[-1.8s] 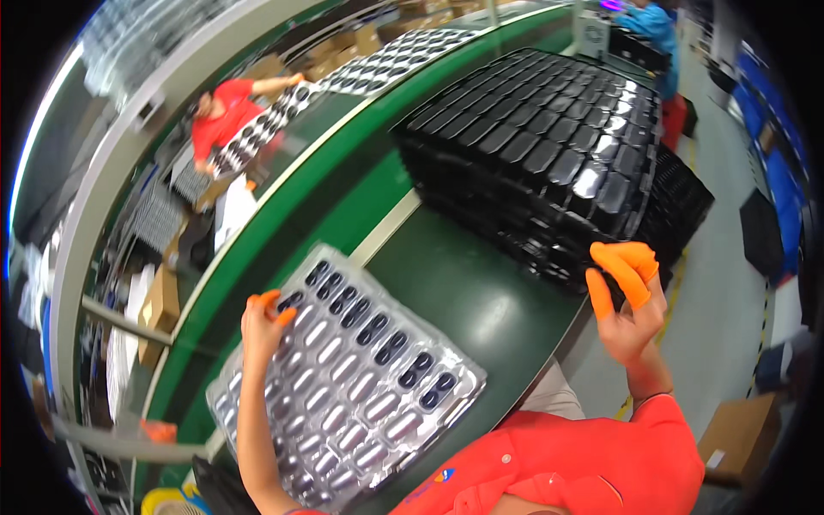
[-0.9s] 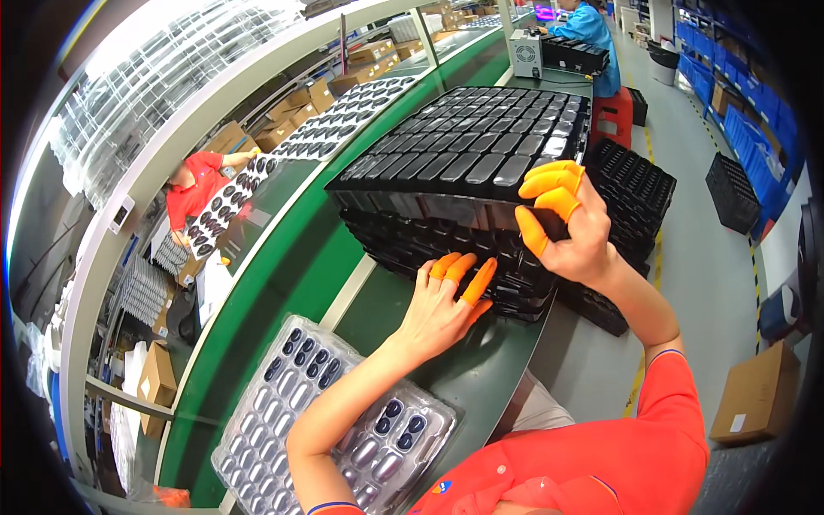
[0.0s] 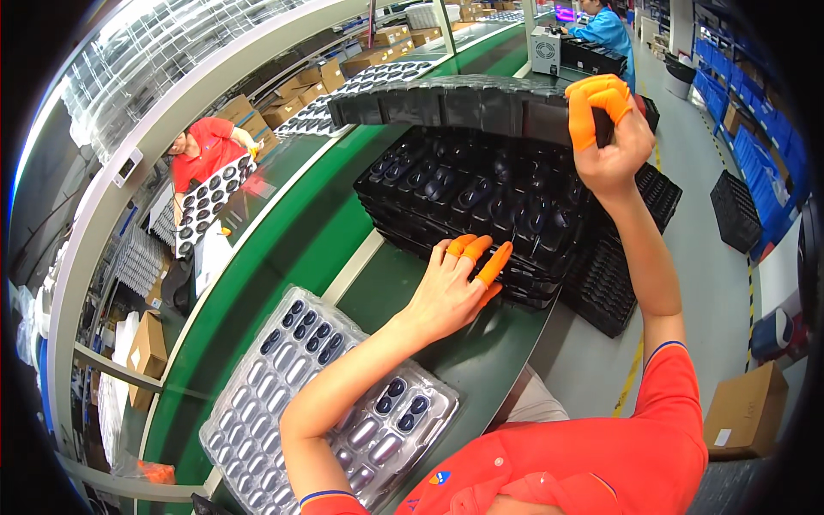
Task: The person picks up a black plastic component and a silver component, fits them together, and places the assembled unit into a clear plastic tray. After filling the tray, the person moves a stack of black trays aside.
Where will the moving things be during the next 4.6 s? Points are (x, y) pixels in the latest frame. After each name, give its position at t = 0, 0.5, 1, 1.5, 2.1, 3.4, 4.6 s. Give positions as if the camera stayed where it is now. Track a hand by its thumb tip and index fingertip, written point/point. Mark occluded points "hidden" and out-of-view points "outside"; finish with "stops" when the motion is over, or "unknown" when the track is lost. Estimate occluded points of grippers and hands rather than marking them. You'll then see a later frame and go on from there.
black plastic tray: (476, 106) (459, 56) (524, 26) (731, 167) (629, 296) (706, 269) (694, 280)
left hand: (494, 288)/(508, 248) (492, 288)/(507, 248) (490, 289)/(506, 250) (481, 286)/(503, 248) (465, 287)/(491, 246) (640, 340)/(655, 331) (635, 336)/(654, 330)
right hand: (574, 98)/(583, 97) (580, 42)/(587, 43) (724, 89)/(726, 86) (778, 308)/(774, 300) (661, 365)/(660, 357) (709, 394)/(717, 379) (702, 396)/(708, 379)

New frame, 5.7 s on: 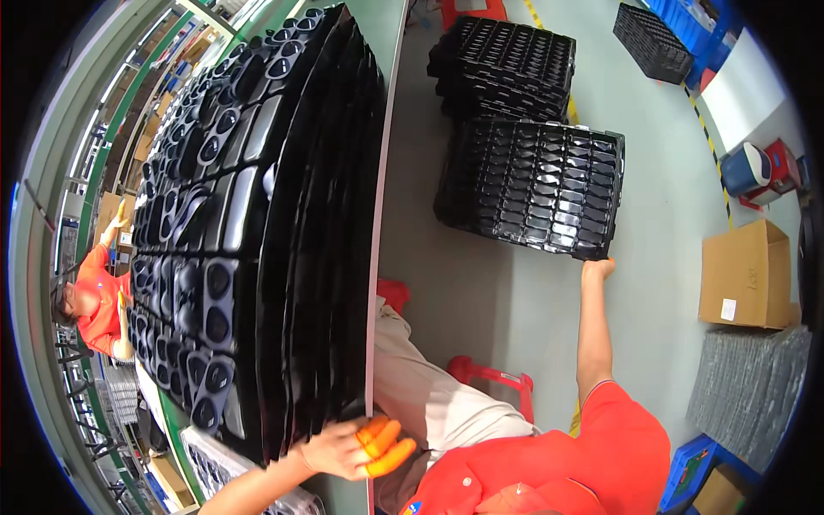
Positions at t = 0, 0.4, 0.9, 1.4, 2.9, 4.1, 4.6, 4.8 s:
black plastic tray: (538, 184) (485, 146) (470, 146) (454, 159) (407, 372) stops
left hand: (381, 445)/(402, 441) (389, 450)/(408, 447) (406, 467)/(410, 454) (405, 469)/(415, 458) (398, 440)/(412, 426) (272, 435)/(246, 404) (260, 492)/(245, 481) (261, 495)/(245, 484)
right hand: (610, 253)/(604, 241) (580, 239)/(576, 237) (515, 239)/(510, 221) (519, 232)/(513, 217) (512, 266)/(513, 260) (289, 421)/(260, 405) (296, 418)/(276, 410) (291, 415)/(271, 409)

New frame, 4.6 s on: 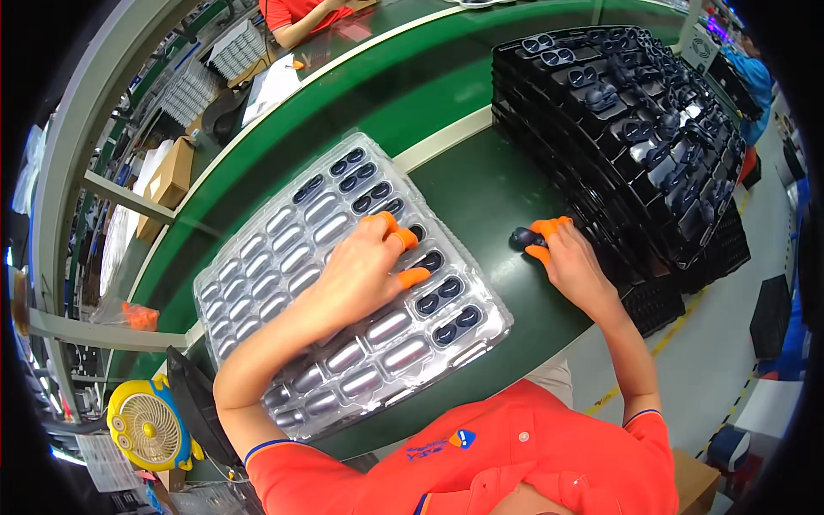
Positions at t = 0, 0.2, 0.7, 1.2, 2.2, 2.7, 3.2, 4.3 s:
black plastic insert: (530, 237) (521, 232) (521, 230) (546, 209) (528, 238) (514, 252) (514, 255) hidden
silver oval shell: (319, 209) (319, 209) (322, 195) (324, 181) (516, 252) (514, 256) (514, 259) (506, 264)
left hand: (415, 270)/(410, 244) (417, 275)/(411, 248) (353, 226)/(346, 206) (331, 204)/(325, 178) (498, 263)/(512, 228) (501, 270)/(514, 230) (501, 275)/(514, 235) (496, 271)/(500, 254)
right hand: (537, 251)/(538, 230) (540, 245)/(542, 226) (535, 239)/(536, 224) (548, 224)/(538, 197) (545, 248)/(545, 228) (530, 258)/(536, 241) (529, 256)/(537, 241) (517, 270)/(523, 249)

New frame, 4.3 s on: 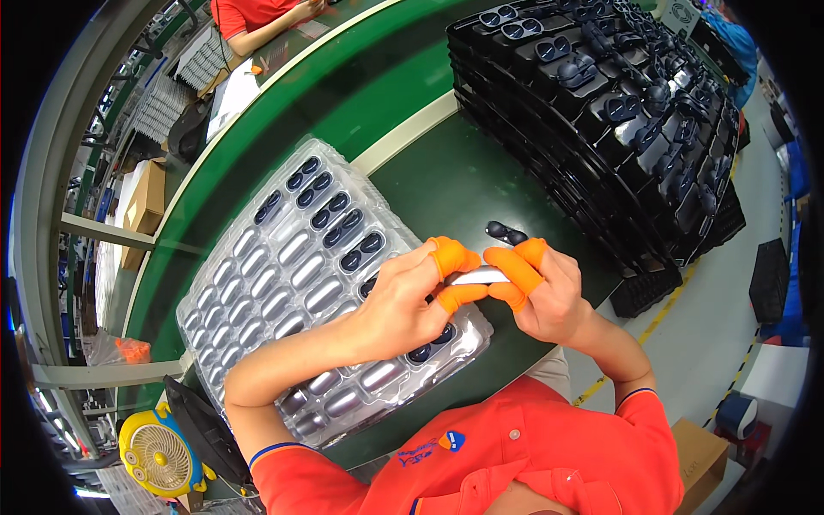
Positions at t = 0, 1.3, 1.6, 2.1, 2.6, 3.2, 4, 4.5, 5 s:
black plastic insert: hidden (492, 259) (476, 266) (515, 263) (486, 304) (504, 267) (465, 289) (270, 223) (277, 226)
silver oval shell: (479, 276) (492, 263) (476, 272) (515, 263) (483, 298) (504, 268) (467, 286) (270, 224) (277, 228)
left hand: (470, 282)/(472, 264) (473, 274)/(496, 237) (466, 263)/(480, 247) (469, 267)/(476, 236) (477, 279)/(489, 263) (479, 277)/(490, 242) (482, 288)/(465, 268) (282, 218)/(266, 212) (297, 252)/(285, 231)
right hand: (493, 279)/(497, 256) (522, 250)/(519, 240) (502, 256)/(499, 248) (524, 242)/(498, 244) (492, 283)/(482, 282) (528, 234)/(493, 265) (499, 287)/(495, 262) (544, 236)/(539, 211) (525, 237)/(517, 213)

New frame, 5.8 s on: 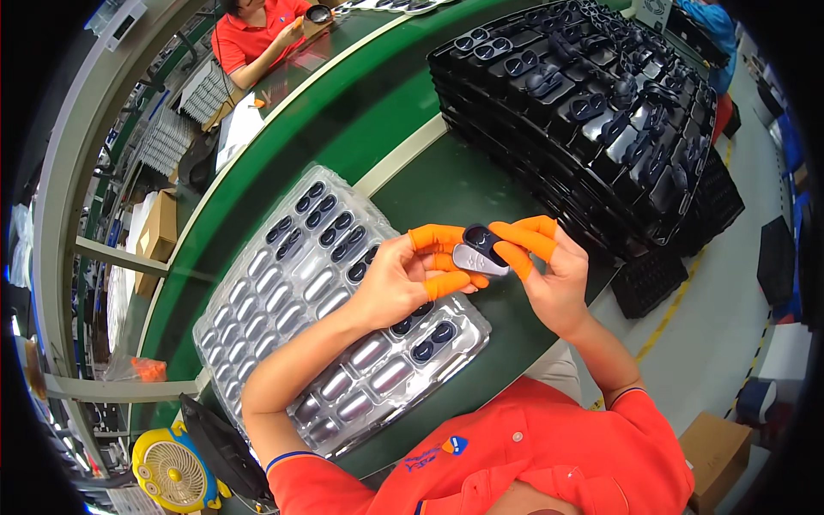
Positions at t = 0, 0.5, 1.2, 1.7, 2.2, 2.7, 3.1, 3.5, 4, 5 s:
black plastic insert: (485, 242) (467, 246) (459, 259) (459, 264) (459, 259) (458, 254) (488, 270) (477, 292) (483, 298) (303, 260)
silver oval shell: (479, 261) (473, 282) (460, 264) (460, 259) (452, 267) (461, 260) (489, 271) (476, 285) (484, 293) (304, 261)
left hand: (463, 276)/(474, 239) (460, 286)/(469, 248) (463, 285)/(459, 241) (456, 267)/(451, 251) (462, 274)/(460, 258) (452, 256)/(457, 242) (455, 273)/(459, 246) (460, 289)/(464, 271) (463, 307)/(466, 279) (318, 290)/(308, 265)
right hand: (506, 248)/(502, 228) (487, 249)/(486, 226) (486, 262)/(485, 242) (479, 263)/(474, 245) (478, 263)/(473, 250) (479, 250)/(473, 238) (494, 237)/(476, 253) (484, 270)/(477, 272) (480, 279)/(473, 274) (663, 230)/(690, 214)

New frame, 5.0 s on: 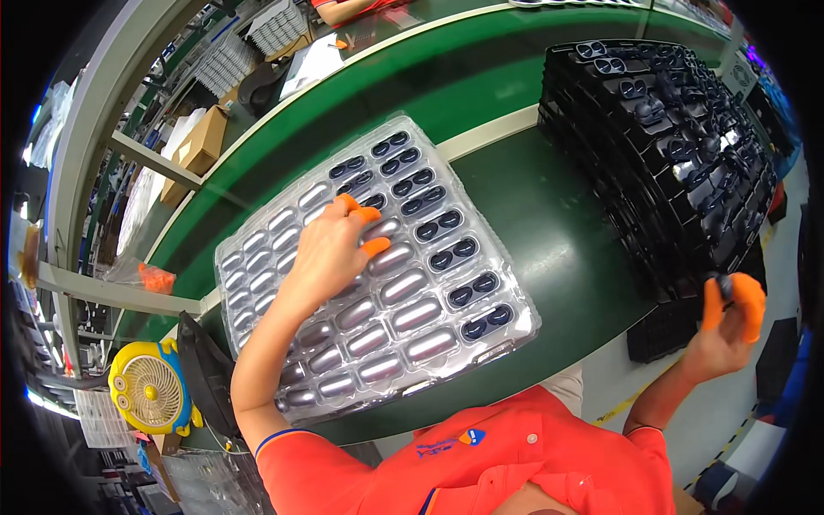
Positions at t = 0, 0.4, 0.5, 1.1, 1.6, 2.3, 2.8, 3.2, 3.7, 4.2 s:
black plastic insert: (725, 287) (588, 290) (581, 259) (553, 251) (550, 262) (544, 264) (522, 273) (546, 263) (562, 257) (539, 270)
silver oval shell: (381, 230) (463, 242) (513, 243) (552, 262) (552, 265) (547, 258) (530, 270) (547, 265) (563, 260) (540, 271)
left hand: (373, 238)/(370, 210) (446, 243)/(458, 212) (490, 252)/(510, 223) (535, 275)/(546, 238) (534, 276)/(549, 237) (536, 270)/(536, 243) (527, 286)/(526, 264) (534, 263)/(545, 247) (540, 268)/(561, 241) (529, 259)/(539, 247)
right hand: (713, 280)/(740, 275) (590, 295)/(608, 270) (595, 265)/(606, 248) (571, 257)/(585, 244) (569, 265)/(580, 255) (557, 267)/(573, 243) (547, 276)/(554, 259) (566, 260)/(566, 244) (580, 258)/(578, 239) (554, 264)/(558, 247)

